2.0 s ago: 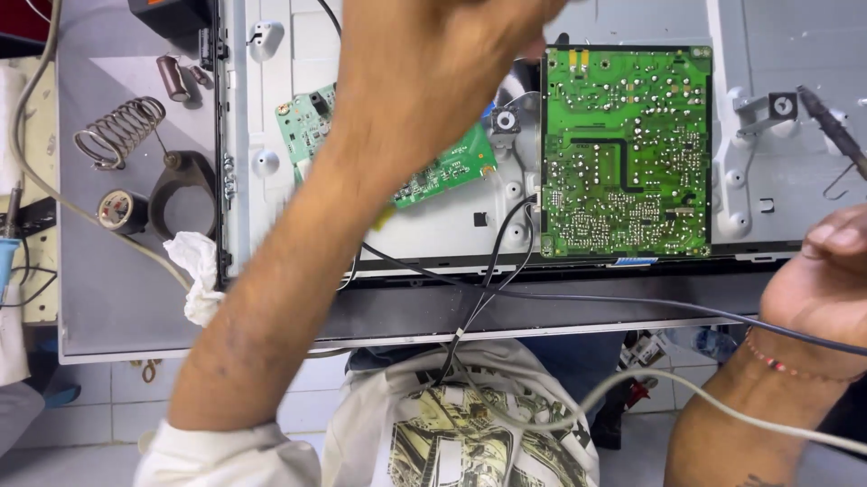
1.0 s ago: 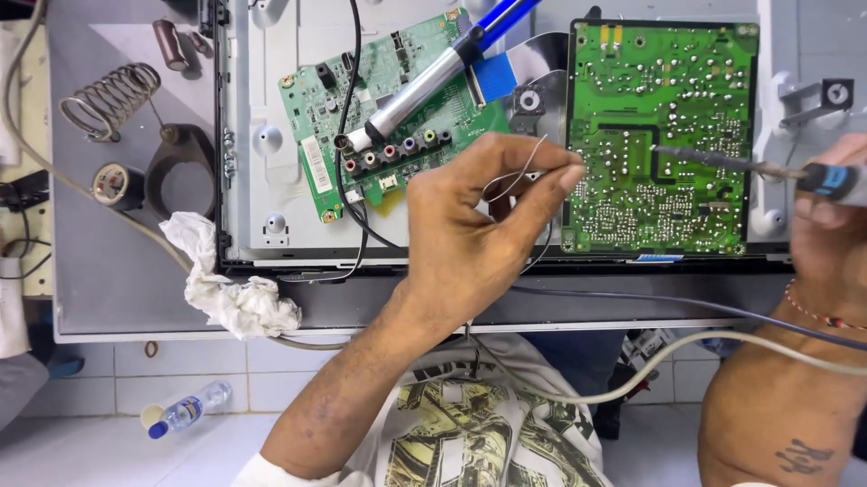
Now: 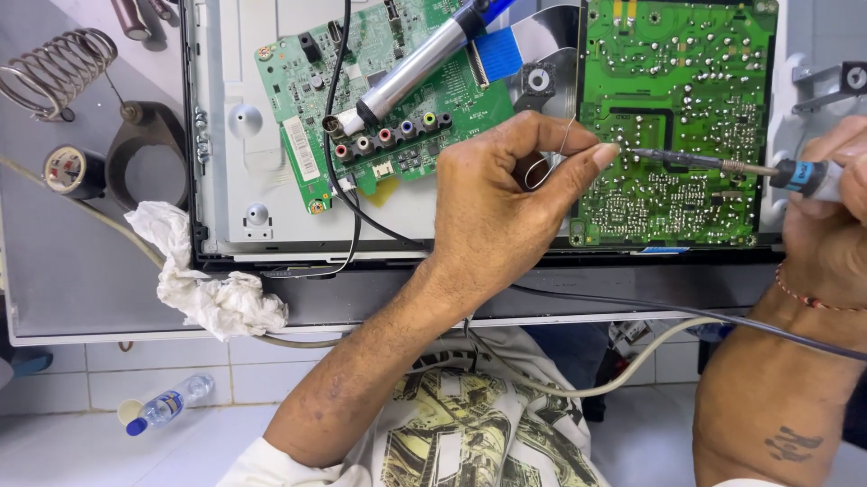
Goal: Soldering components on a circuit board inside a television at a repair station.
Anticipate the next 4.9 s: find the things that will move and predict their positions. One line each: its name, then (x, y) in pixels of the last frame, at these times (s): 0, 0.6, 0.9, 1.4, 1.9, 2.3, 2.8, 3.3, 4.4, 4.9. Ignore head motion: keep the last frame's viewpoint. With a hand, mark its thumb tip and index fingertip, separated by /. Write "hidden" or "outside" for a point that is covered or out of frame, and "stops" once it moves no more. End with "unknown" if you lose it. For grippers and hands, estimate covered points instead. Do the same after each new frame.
right hand: (838, 171)/(833, 172) (831, 169)/(827, 161) (827, 165)/(822, 156) (831, 167)/(828, 163) (826, 167)/(827, 159) (829, 168)/(828, 161) (825, 166)/(830, 167) (827, 167)/(832, 162) (820, 171)/(826, 174) (824, 169)/(830, 164)

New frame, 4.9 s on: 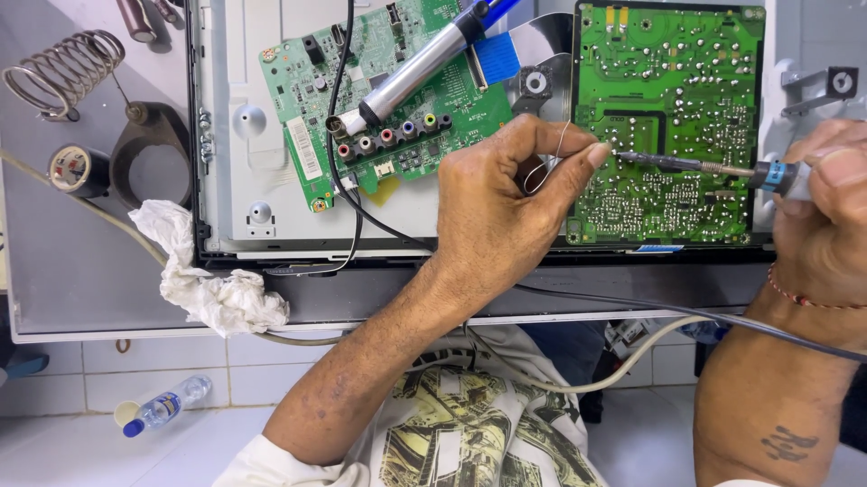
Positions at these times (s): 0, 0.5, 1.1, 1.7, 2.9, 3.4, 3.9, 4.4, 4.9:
soldering iron: (761, 174) (763, 174) (765, 174) (778, 176) (765, 159) (761, 158) stops
piece of thin silver solder wire: (553, 162) (553, 163) (555, 162) (550, 162) (562, 143) (559, 142) (551, 145) stops
left hand: (595, 153)/(586, 154) (596, 152)/(586, 154) (598, 153)/(589, 154) (597, 151)/(586, 150) (608, 134)/(589, 131) (602, 136)/(586, 134) (596, 133)/(581, 134) stops
right hand: (815, 170)/(820, 165) (813, 174)/(819, 171) (816, 171)/(817, 164) (834, 166)/(831, 165) (829, 144)/(844, 159) (821, 145)/(837, 163) (818, 135)/(846, 151) stops

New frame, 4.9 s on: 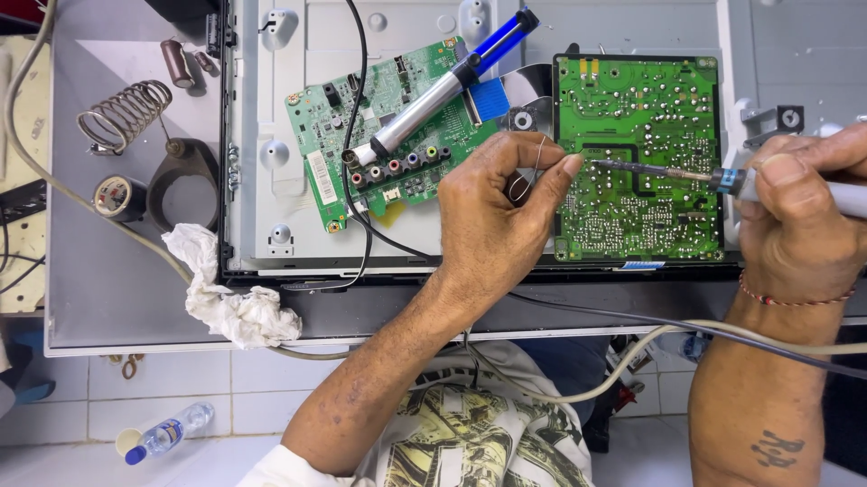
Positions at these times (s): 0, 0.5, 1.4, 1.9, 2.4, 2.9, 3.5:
right hand: (767, 163)/(794, 176) (770, 161)/(796, 174) (770, 163)/(799, 176) (769, 164)/(797, 178) (770, 161)/(796, 176) (770, 162)/(800, 176) (791, 178)/(813, 188)

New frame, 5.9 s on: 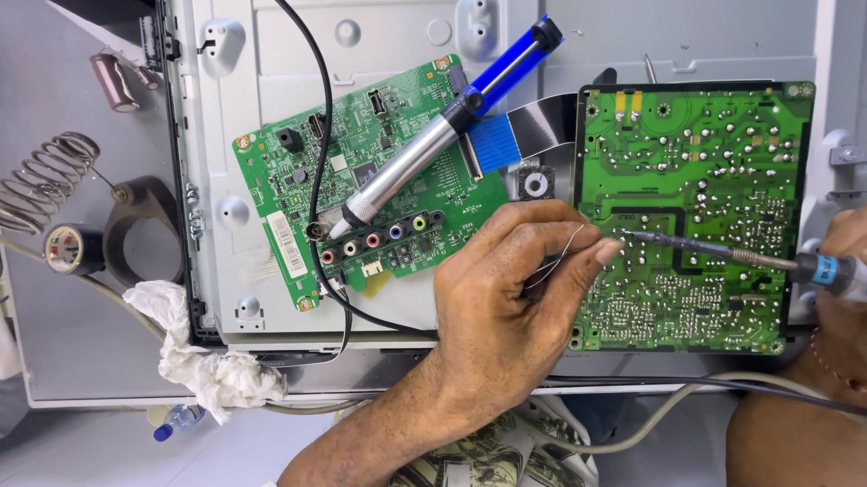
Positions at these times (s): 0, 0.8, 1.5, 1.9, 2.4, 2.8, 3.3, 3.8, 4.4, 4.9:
piece of thin silver solder wire: (557, 262) (552, 265) (550, 266) (548, 267) (543, 269) stops
left hand: (608, 250)/(593, 239) (604, 252)/(591, 245) (602, 252)/(588, 245) (598, 254)/(584, 247) (596, 257)/(582, 247) (595, 259)/(580, 250) stops
right hand: (833, 268)/(849, 284) (837, 282)/(828, 289) (838, 266)/(840, 283) (846, 260)/(838, 279) (854, 294)/(811, 285) (834, 273)/(843, 294) outside/(853, 252) (860, 264)/(848, 251) stops

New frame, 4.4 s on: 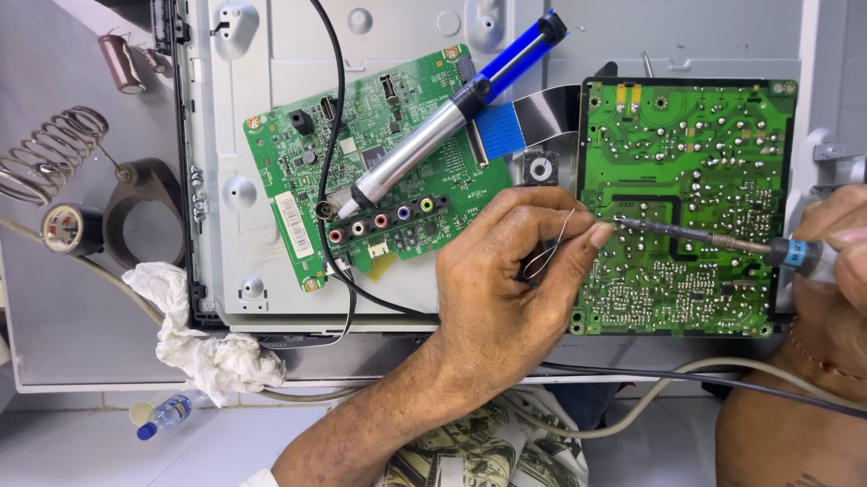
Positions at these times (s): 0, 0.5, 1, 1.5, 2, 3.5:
soldering iron: (779, 252) (781, 252) (780, 253) (783, 252) (805, 259) (809, 250)
piece of thin silver solder wire: (554, 248) (554, 247) (549, 245) (550, 244) (549, 244) (602, 241)
left hand: (603, 232)/(586, 230) (603, 231)/(587, 230) (597, 228)/(582, 229) (597, 230)/(582, 229) (598, 230)/(583, 229) (667, 240)/(654, 220)
right hand: (837, 252)/(828, 241) (840, 254)/(826, 238) (838, 253)/(829, 241) (844, 255)/(832, 245) (836, 261)/(830, 283) outside

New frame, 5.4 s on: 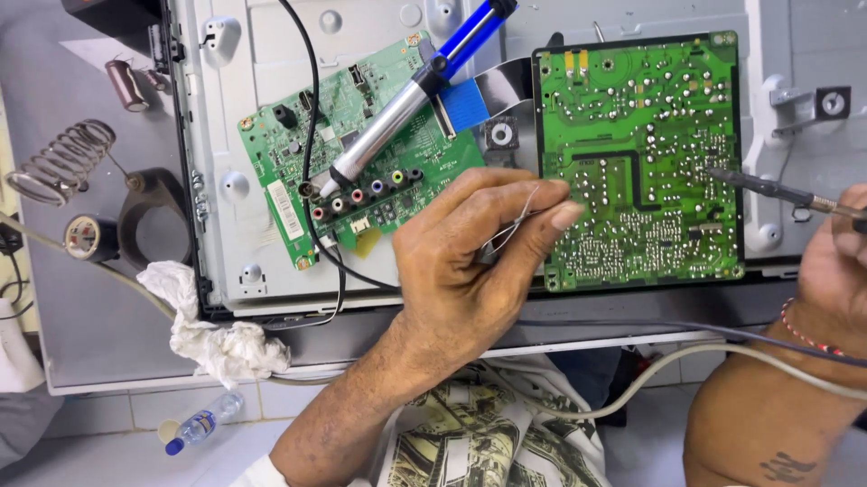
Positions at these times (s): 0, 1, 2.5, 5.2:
soldering iron: hidden (816, 288) (776, 257) hidden
piece of thin silver solder wire: (515, 226) (463, 286) (451, 276) (500, 137)
left hand: (570, 215)/(559, 195) (516, 284)/(518, 268) (505, 285)/(496, 270) (551, 137)/(535, 120)

